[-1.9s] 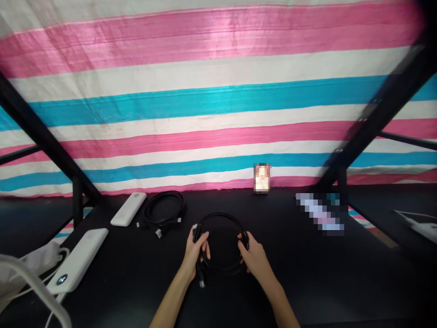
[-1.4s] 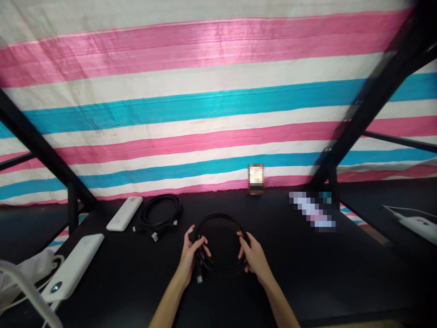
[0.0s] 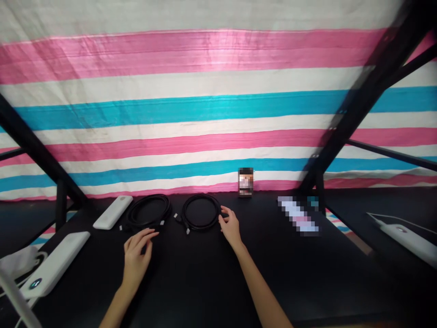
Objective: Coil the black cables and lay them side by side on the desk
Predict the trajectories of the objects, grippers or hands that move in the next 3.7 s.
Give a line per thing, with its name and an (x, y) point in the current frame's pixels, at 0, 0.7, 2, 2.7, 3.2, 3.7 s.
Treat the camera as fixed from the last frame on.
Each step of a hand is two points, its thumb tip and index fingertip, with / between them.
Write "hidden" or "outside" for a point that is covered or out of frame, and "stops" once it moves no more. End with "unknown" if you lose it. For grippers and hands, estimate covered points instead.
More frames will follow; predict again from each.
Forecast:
black cable with silver plugs: (148, 211) (148, 211) (112, 206) (168, 258) (174, 256) (178, 264)
left hand: (150, 240)/(156, 234) (149, 230)/(146, 219) (91, 211)/(101, 208) (177, 262)/(182, 257) (148, 254)/(141, 242) (145, 256)/(147, 254)
right hand: (220, 215)/(221, 207) (222, 213)/(220, 207) (211, 216)/(209, 213) (193, 228)/(187, 230) (193, 232)/(186, 232) (193, 239)/(184, 234)

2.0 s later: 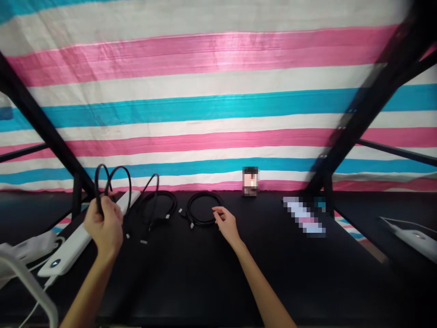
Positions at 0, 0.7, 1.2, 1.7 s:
black cable with silver plugs: (123, 196) (172, 249) (178, 248) (181, 255)
left hand: (106, 198)/(114, 197) (181, 252)/(186, 248) (154, 245)/(148, 233) (151, 244)/(153, 244)
right hand: (215, 212)/(213, 210) (197, 222)/(191, 224) (197, 225)/(190, 225) (196, 231)/(188, 227)

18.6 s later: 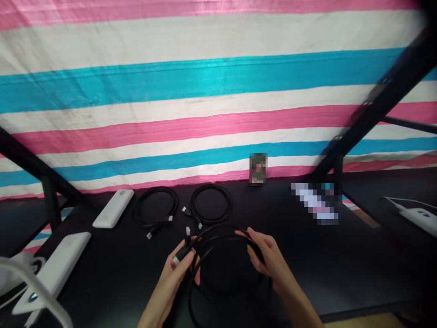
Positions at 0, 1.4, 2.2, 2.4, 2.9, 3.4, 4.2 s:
black cable with silver plugs: (227, 269) (213, 214) (214, 227) (200, 206) (208, 200) (210, 200) (212, 201)
left hand: (189, 248)/(194, 237) (199, 210)/(199, 204) (197, 207)/(190, 224) (182, 202)/(180, 216) (197, 206)/(194, 212) (201, 209)/(195, 215) (192, 211)/(188, 207)
right hand: (246, 226)/(232, 237) (227, 194)/(224, 191) (221, 200)/(215, 202) (215, 208)/(214, 215) (225, 197)/(224, 205) (225, 201)/(224, 201) (232, 199)/(233, 193)

